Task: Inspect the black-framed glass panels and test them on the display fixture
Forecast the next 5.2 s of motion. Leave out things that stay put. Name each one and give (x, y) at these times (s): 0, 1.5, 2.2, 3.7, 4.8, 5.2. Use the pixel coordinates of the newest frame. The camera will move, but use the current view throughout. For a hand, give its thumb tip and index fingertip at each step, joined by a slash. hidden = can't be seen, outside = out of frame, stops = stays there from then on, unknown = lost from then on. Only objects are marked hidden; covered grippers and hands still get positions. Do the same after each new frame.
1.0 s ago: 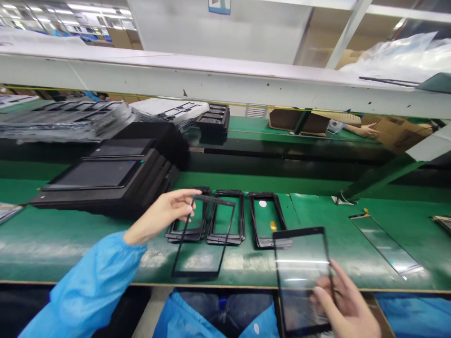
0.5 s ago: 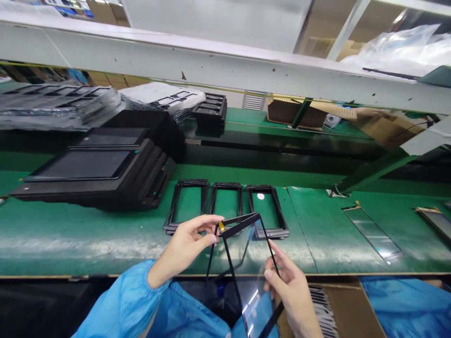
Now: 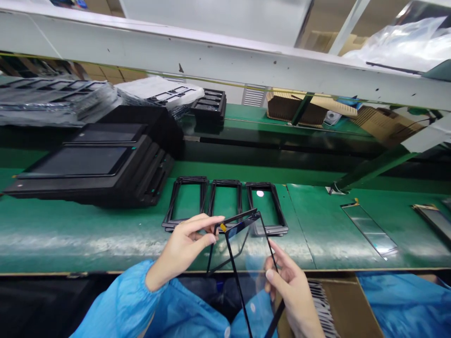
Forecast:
black-framed glass panel: (256, 277) (253, 276) (247, 266) (240, 279) (240, 263) (241, 264)
black plastic bezel: (233, 242) (237, 251) (244, 266) (240, 279) (240, 263) (241, 264)
left hand: (216, 235)/(223, 218) (221, 232)/(222, 216) (224, 235)/(225, 216) (223, 247)/(226, 231) (223, 238)/(216, 227) (221, 236)/(216, 225)
right hand: (265, 267)/(270, 241) (261, 267)/(265, 242) (259, 261)/(270, 239) (270, 238)/(265, 237) (287, 246)/(277, 250) (289, 249)/(278, 245)

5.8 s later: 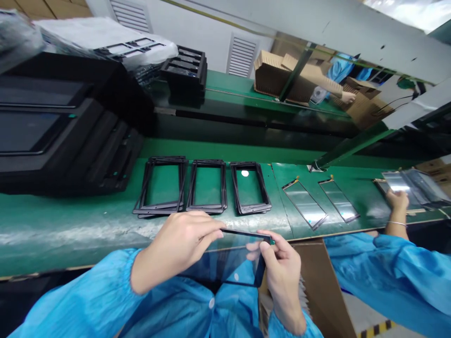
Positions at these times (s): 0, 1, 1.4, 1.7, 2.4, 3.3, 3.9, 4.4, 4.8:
black-framed glass panel: (227, 257) (215, 260) (222, 264) (222, 261) (228, 245) (215, 262) outside outside (21, 54)
black plastic bezel: (227, 257) (215, 260) (223, 264) (224, 261) (229, 245) (215, 262) outside hidden hidden
left hand: (221, 231)/(226, 231) (223, 229)/(234, 233) (218, 224)/(222, 228) (213, 225)/(219, 223) (206, 221)/(203, 209) (225, 238)/(234, 231) outside unknown
right hand: (260, 237)/(257, 233) (249, 230)/(238, 225) (262, 223)/(247, 235) (263, 222)/(246, 233) (274, 229)/(267, 221) (251, 234)/(247, 231) unknown

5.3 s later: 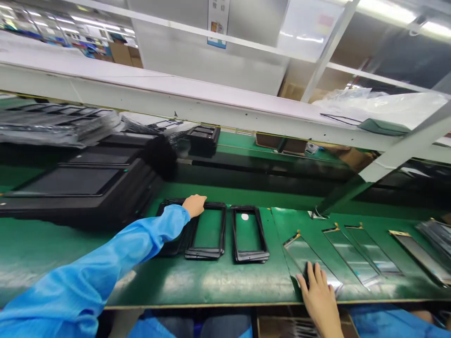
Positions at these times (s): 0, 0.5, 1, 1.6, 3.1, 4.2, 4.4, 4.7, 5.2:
black-framed glass panel: (312, 263) (325, 290) (232, 298) (229, 300) (220, 284) (217, 294) (217, 291) (215, 290) (218, 280)
black plastic bezel: (208, 228) (208, 236) (223, 279) (223, 282) (229, 300) (218, 319) (219, 314) (218, 308) (217, 302)
left hand: (215, 201)/(213, 196) (200, 206)/(202, 196) (210, 252)/(217, 236) (211, 257)/(218, 241) (210, 260)/(214, 242) (204, 277)/(211, 261) (209, 285)/(222, 265) (210, 275)/(218, 259) (204, 262)/(200, 254)
right hand: (300, 274)/(307, 264) (331, 311)/(338, 294) (246, 294)/(260, 274) (244, 295)/(257, 272) (241, 297)/(256, 275) (252, 271)/(250, 269) (239, 274)/(240, 267) (251, 276)/(241, 278) (264, 279)/(257, 296)

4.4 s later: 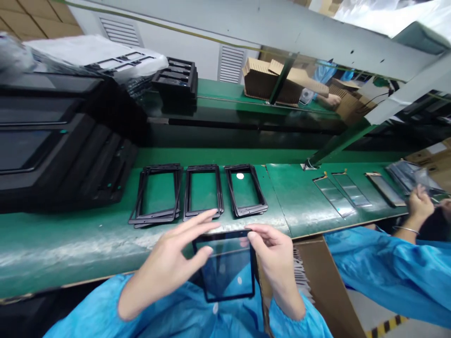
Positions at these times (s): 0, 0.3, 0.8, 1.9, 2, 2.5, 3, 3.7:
black-framed glass panel: (225, 265) (223, 259) (223, 252) (215, 255) (216, 256) (221, 266) (228, 264) (227, 260)
black plastic bezel: (225, 265) (223, 259) (223, 252) (215, 255) (216, 256) (221, 266) (228, 264) (227, 260)
left hand: (212, 245)/(222, 225) (211, 237)/(217, 220) (203, 227)/(197, 219) (217, 228)/(226, 222) (213, 226)/(221, 222) (213, 233)/(219, 230) (215, 239)/(220, 224) (222, 237)/(229, 228)
right hand: (242, 231)/(242, 225) (253, 230)/(243, 232) (267, 230)/(259, 244) (248, 230)/(237, 223) (254, 224)/(241, 224) (253, 227)/(241, 240) (262, 223)/(252, 221) (252, 242)/(251, 235)

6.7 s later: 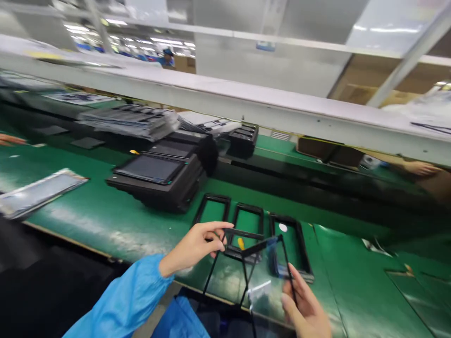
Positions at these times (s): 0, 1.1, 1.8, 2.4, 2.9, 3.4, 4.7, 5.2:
black-framed glass panel: (269, 289) (257, 290) (256, 291) (263, 304) (262, 300) (265, 290) (261, 307) (263, 314)
black plastic bezel: (233, 268) (254, 293) (256, 295) (259, 309) (259, 303) (262, 293) (258, 309) (259, 316)
left hand: (223, 247)/(233, 228) (237, 252)/(238, 234) (239, 254)/(240, 238) (243, 270)/(244, 255) (255, 288)/(267, 262) (252, 268)/(243, 250) (257, 274)/(261, 272) (255, 274)/(258, 273)
right hand: (285, 292)/(289, 272) (269, 289)/(279, 270) (276, 288)/(283, 266) (292, 273)/(288, 272) (283, 278)/(272, 267) (311, 288)/(299, 308) (301, 289)/(285, 281) (301, 289)/(284, 307)

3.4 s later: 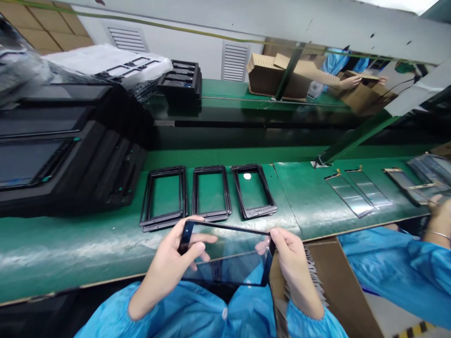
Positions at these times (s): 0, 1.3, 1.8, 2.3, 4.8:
black-framed glass panel: (225, 253) (226, 267) (227, 274) (236, 271) (15, 113)
black plastic bezel: (225, 253) (226, 267) (227, 274) (236, 271) (15, 113)
left hand: (209, 238)/(200, 221) (218, 238)/(225, 231) (216, 240)/(223, 233) (223, 254)/(228, 232) (148, 150)/(151, 147)
right hand: (269, 227)/(262, 246) (262, 230)/(248, 228) (260, 232)/(249, 252) (261, 230)/(250, 227) (336, 191)/(336, 193)

